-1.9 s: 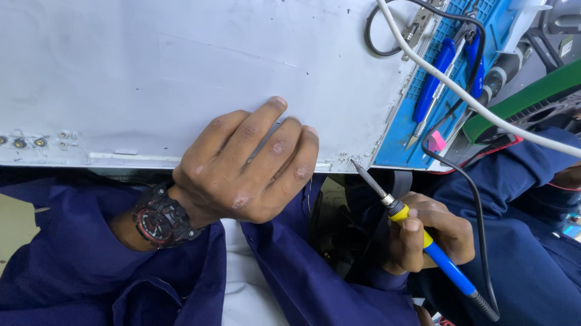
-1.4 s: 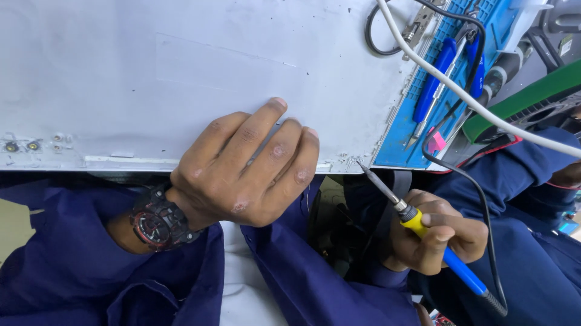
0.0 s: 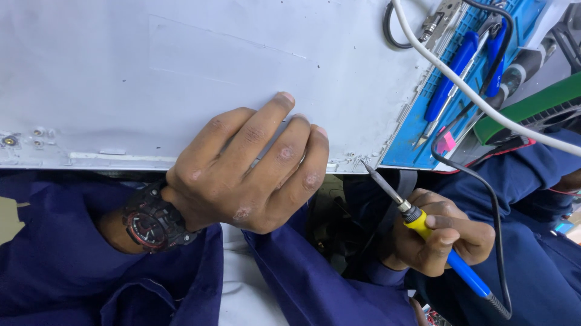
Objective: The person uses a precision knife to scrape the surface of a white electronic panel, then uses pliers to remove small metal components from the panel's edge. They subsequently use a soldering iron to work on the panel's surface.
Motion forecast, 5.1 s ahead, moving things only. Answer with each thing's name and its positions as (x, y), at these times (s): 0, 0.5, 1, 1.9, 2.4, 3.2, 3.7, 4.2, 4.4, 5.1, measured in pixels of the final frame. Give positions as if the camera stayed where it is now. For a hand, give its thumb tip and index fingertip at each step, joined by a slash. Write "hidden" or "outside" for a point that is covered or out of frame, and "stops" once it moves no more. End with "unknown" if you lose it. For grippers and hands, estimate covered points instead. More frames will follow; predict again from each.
blue and yellow soldering iron: (429, 234) (428, 233) (428, 232) (445, 213) (452, 196) (451, 197) (450, 197) (456, 229) (454, 225) (448, 220)
left hand: (307, 136)/(317, 138) (304, 131)/(315, 135) (303, 131)/(313, 134) (307, 135)/(312, 149) (308, 133)/(314, 147) (305, 136)/(312, 145) (310, 136)/(311, 144) (304, 136)/(310, 143) (307, 139)/(309, 146) (306, 140)/(306, 145)
right hand: (450, 232)/(442, 228) (448, 231)/(440, 225) (449, 230)/(442, 226) (456, 216)/(451, 209) (459, 185)/(453, 188) (462, 185)/(450, 188) (461, 185)/(449, 189) (493, 239)/(462, 217) (490, 235)/(458, 214) (476, 227)/(449, 210)

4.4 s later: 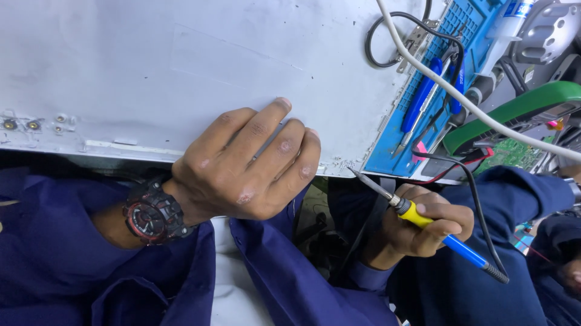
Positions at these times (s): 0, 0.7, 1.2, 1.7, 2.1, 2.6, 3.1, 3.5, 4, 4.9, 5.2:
blue and yellow soldering iron: (424, 222) (419, 217) (417, 216) (446, 211) (446, 216) (440, 226) (431, 227) (427, 226) (431, 225) (434, 185) (430, 187)
right hand: (453, 228)/(427, 213) (441, 221)/(420, 210) (438, 219)/(419, 208) (439, 217)/(447, 204) (443, 221)/(445, 205) (435, 231)/(442, 218) (434, 226)/(430, 213) (431, 222)/(428, 211) (431, 222)/(436, 214) (455, 204)/(434, 179) (428, 191)/(433, 181)

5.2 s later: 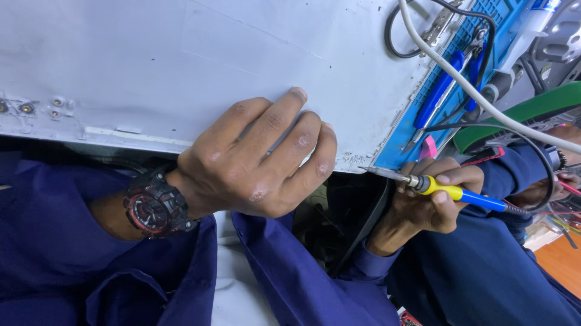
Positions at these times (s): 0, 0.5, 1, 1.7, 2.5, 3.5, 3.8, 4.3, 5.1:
blue and yellow soldering iron: (440, 189) (438, 189) (438, 189) (441, 197) (440, 200) (433, 226) (433, 224) (435, 223) (436, 219)
right hand: (439, 193)/(444, 182) (438, 192)/(439, 184) (436, 193)/(438, 185) (437, 202)/(441, 193) (435, 203)/(441, 196) (427, 222)/(435, 220) (425, 221)/(433, 219) (428, 221)/(434, 217) (429, 218)/(437, 212)

